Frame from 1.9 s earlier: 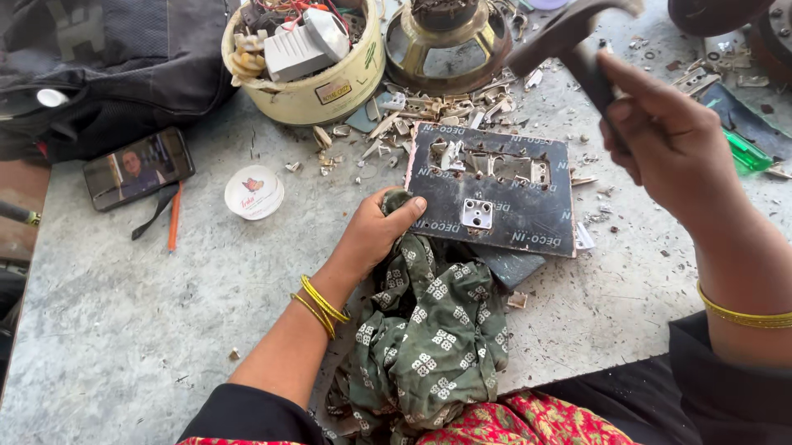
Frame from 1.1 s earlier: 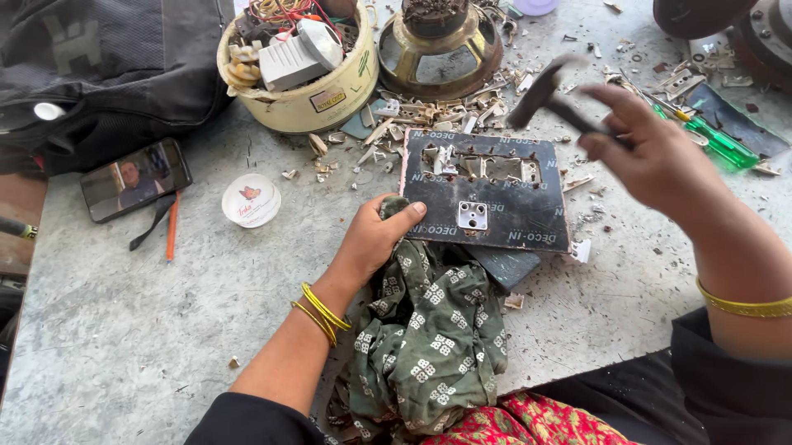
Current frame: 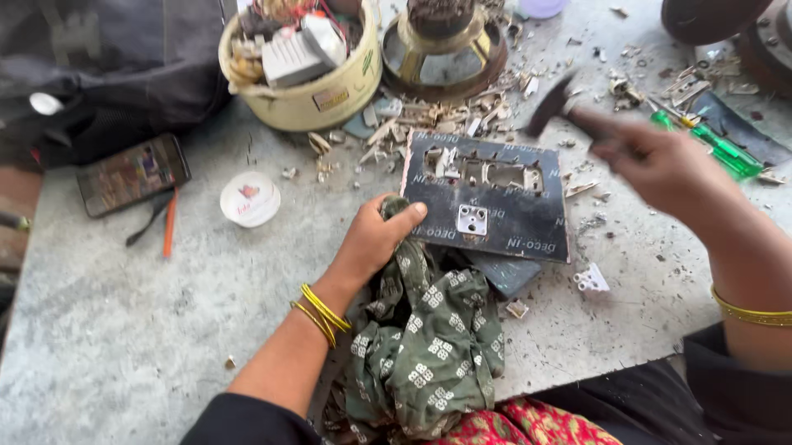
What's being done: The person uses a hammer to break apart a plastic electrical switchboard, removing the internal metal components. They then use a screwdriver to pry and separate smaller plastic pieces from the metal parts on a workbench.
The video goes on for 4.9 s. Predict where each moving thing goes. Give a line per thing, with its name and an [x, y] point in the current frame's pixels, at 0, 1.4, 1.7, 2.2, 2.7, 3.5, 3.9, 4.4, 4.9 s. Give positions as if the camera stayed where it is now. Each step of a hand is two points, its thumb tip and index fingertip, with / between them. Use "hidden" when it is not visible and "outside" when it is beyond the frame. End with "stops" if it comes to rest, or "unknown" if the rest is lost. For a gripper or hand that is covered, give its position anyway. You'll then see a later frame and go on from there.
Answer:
claw hammer with black handle: [606, 133] [548, 166] [592, 99] [555, 168] [550, 184] [533, 163] [565, 162] [560, 149] [597, 123]
right hand: [599, 144]/[587, 107] [547, 168]/[534, 134] [569, 136]/[563, 91] [548, 172]/[536, 151] [514, 187]/[488, 163] [520, 158]/[499, 117] [526, 170]/[499, 143] [535, 172]/[520, 135] [579, 143]/[577, 103]

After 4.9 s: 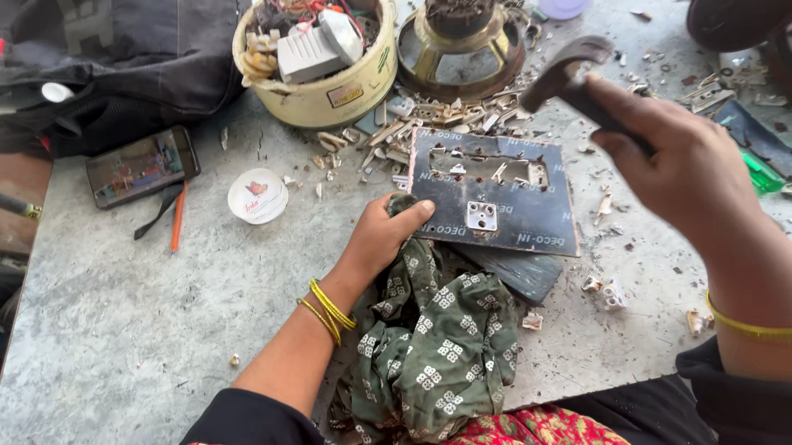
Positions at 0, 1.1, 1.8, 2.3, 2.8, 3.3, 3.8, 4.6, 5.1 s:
claw hammer with black handle: [619, 124] [673, 143] [673, 143] [673, 143] [673, 143] [673, 143] [673, 143] [673, 143] [634, 112]
black and tan switchboard panel: [491, 192] [170, 136] [325, 351] [335, 310] [326, 286] stops
green patterned cloth: [431, 340] [317, 327] [254, 391] [278, 387] [232, 344] stops
left hand: [426, 207]/[424, 216] [165, 281]/[141, 303] [246, 444]/[263, 391] [306, 400]/[286, 352] [302, 386]/[226, 349] [250, 414]/[183, 391] [302, 392]/[256, 352] [484, 243]/[488, 214] [479, 240]/[479, 215]
right hand: [598, 144]/[598, 102] [618, 301]/[599, 301] [611, 258]/[597, 235] [687, 277]/[672, 256] [734, 408]/[710, 395] [664, 411]/[665, 402] [699, 372]/[680, 351] [570, 136]/[563, 122] [606, 120]/[601, 106]

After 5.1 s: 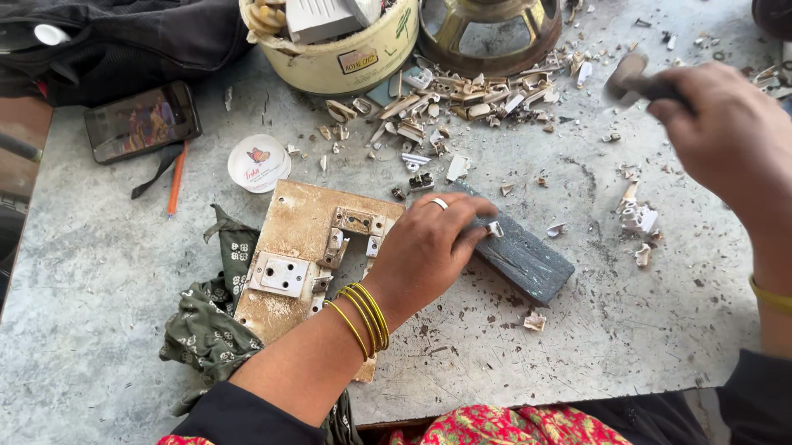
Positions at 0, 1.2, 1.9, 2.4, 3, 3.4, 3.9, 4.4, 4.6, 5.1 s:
claw hammer with black handle: [693, 99] [641, 206] [639, 222] [677, 176] [465, 173] stops
small white plastic and metal terminal: [495, 229] [506, 232] [506, 232] [510, 237] [512, 243] [510, 242] [518, 234] outside outside hidden
left hand: [489, 236]/[492, 209] [494, 278]/[484, 193] [496, 278]/[491, 193] [499, 251]/[493, 228] [502, 242]/[502, 229] [501, 239]/[496, 225] [513, 250]/[497, 226] [492, 247]/[484, 201] [487, 247]/[480, 201] [492, 250]/[485, 205]
right hand: [656, 107]/[652, 89] [569, 213]/[558, 188] [566, 238]/[552, 202] [607, 172]/[596, 126] [524, 244]/[527, 231] [526, 250]/[528, 231] [526, 241]/[529, 226] outside outside outside

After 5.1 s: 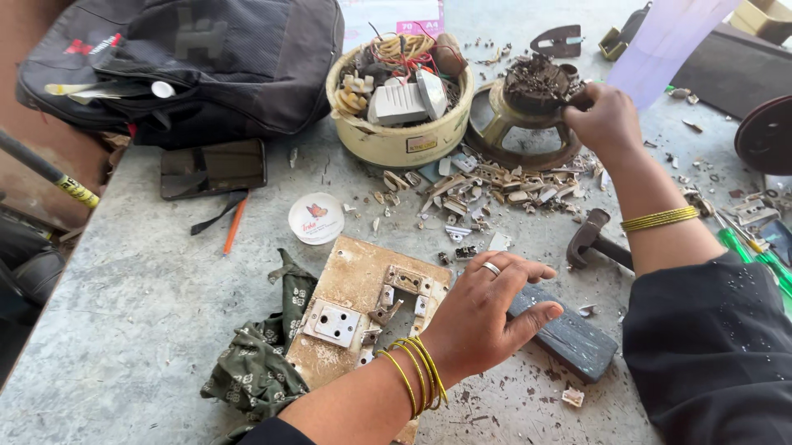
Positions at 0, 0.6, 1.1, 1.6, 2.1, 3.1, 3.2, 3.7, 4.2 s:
small dark metal switch contact: [465, 252] [465, 252] [465, 252] hidden hidden hidden hidden hidden [553, 254]
left hand: [558, 317]/[548, 278] [454, 228]/[456, 203] [574, 370]/[573, 347] [582, 405]/[556, 376] [589, 415]/[562, 383] [584, 405]/[553, 383] [584, 403]/[556, 380] [571, 355]/[568, 347] [518, 270]/[526, 243]
right hand: [572, 109]/[578, 105] [460, 108]/[471, 104] [412, 212]/[402, 194] [468, 247]/[472, 239] [412, 192]/[381, 190] [577, 101]/[574, 98] [570, 101]/[573, 96] [551, 146]/[555, 144] [556, 267]/[551, 251]

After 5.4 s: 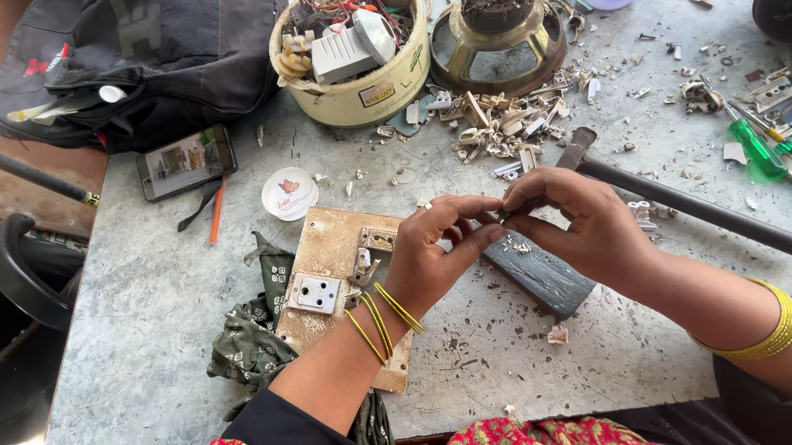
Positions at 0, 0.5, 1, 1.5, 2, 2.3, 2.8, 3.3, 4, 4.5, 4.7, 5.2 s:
claw hammer with black handle: [668, 197] [668, 197] [668, 197] [666, 166] [614, 228] [609, 199] [612, 232] [637, 195] [595, 226] [627, 212] [630, 199] [601, 214]
small dark metal switch contact: [502, 215] [502, 217] [496, 218] [490, 239] [490, 239] [490, 239] [490, 239] [491, 241] [485, 245] [492, 242] [488, 241] [479, 235]
left hand: [497, 234]/[494, 211] [492, 225]/[488, 215] [486, 225]/[487, 217] [516, 284]/[487, 180] [515, 287]/[464, 160] [512, 286]/[468, 163] [509, 284]/[472, 162] [484, 250]/[483, 233] [457, 229]/[472, 205] [487, 254]/[488, 233] [487, 250]/[488, 237] [462, 228]/[474, 216]
right hand: [511, 227]/[507, 204] [509, 230]/[509, 215] [512, 219]/[503, 201] [607, 167]/[610, 149] [549, 220]/[539, 185] [558, 225]/[548, 202] [547, 249]/[537, 228] [587, 225]/[581, 207] [547, 252]/[531, 237] [564, 234]/[554, 207] [567, 211]/[561, 180] [550, 233]/[541, 216]

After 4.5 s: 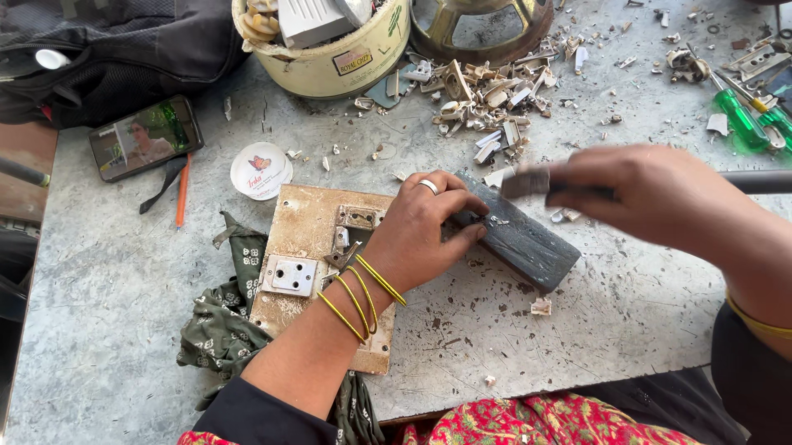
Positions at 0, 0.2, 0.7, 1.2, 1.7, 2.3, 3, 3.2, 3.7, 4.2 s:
claw hammer with black handle: [625, 183] [628, 169] [599, 185] [610, 211] [656, 139] [658, 146] stops
small dark metal switch contact: [481, 219] [477, 218] [468, 212] [468, 212] [490, 204] [508, 221] [503, 219] [504, 221] [500, 212] [487, 199]
left hand: [476, 232]/[478, 209] [477, 228]/[477, 214] [451, 205]/[463, 191] [447, 206]/[466, 188] [486, 214]/[483, 200] [496, 233]/[500, 213] [498, 231]/[496, 217] [498, 226]/[494, 219] [495, 216]/[486, 215] [476, 196]/[467, 200]
right hand: [557, 208]/[547, 180] [561, 184]/[555, 151] [543, 208]/[534, 190] [530, 238]/[503, 207] [575, 140]/[572, 113] [513, 235]/[510, 222] [516, 234]/[513, 218] [511, 236]/[513, 218] [507, 230]/[511, 210] [503, 234]/[500, 211]

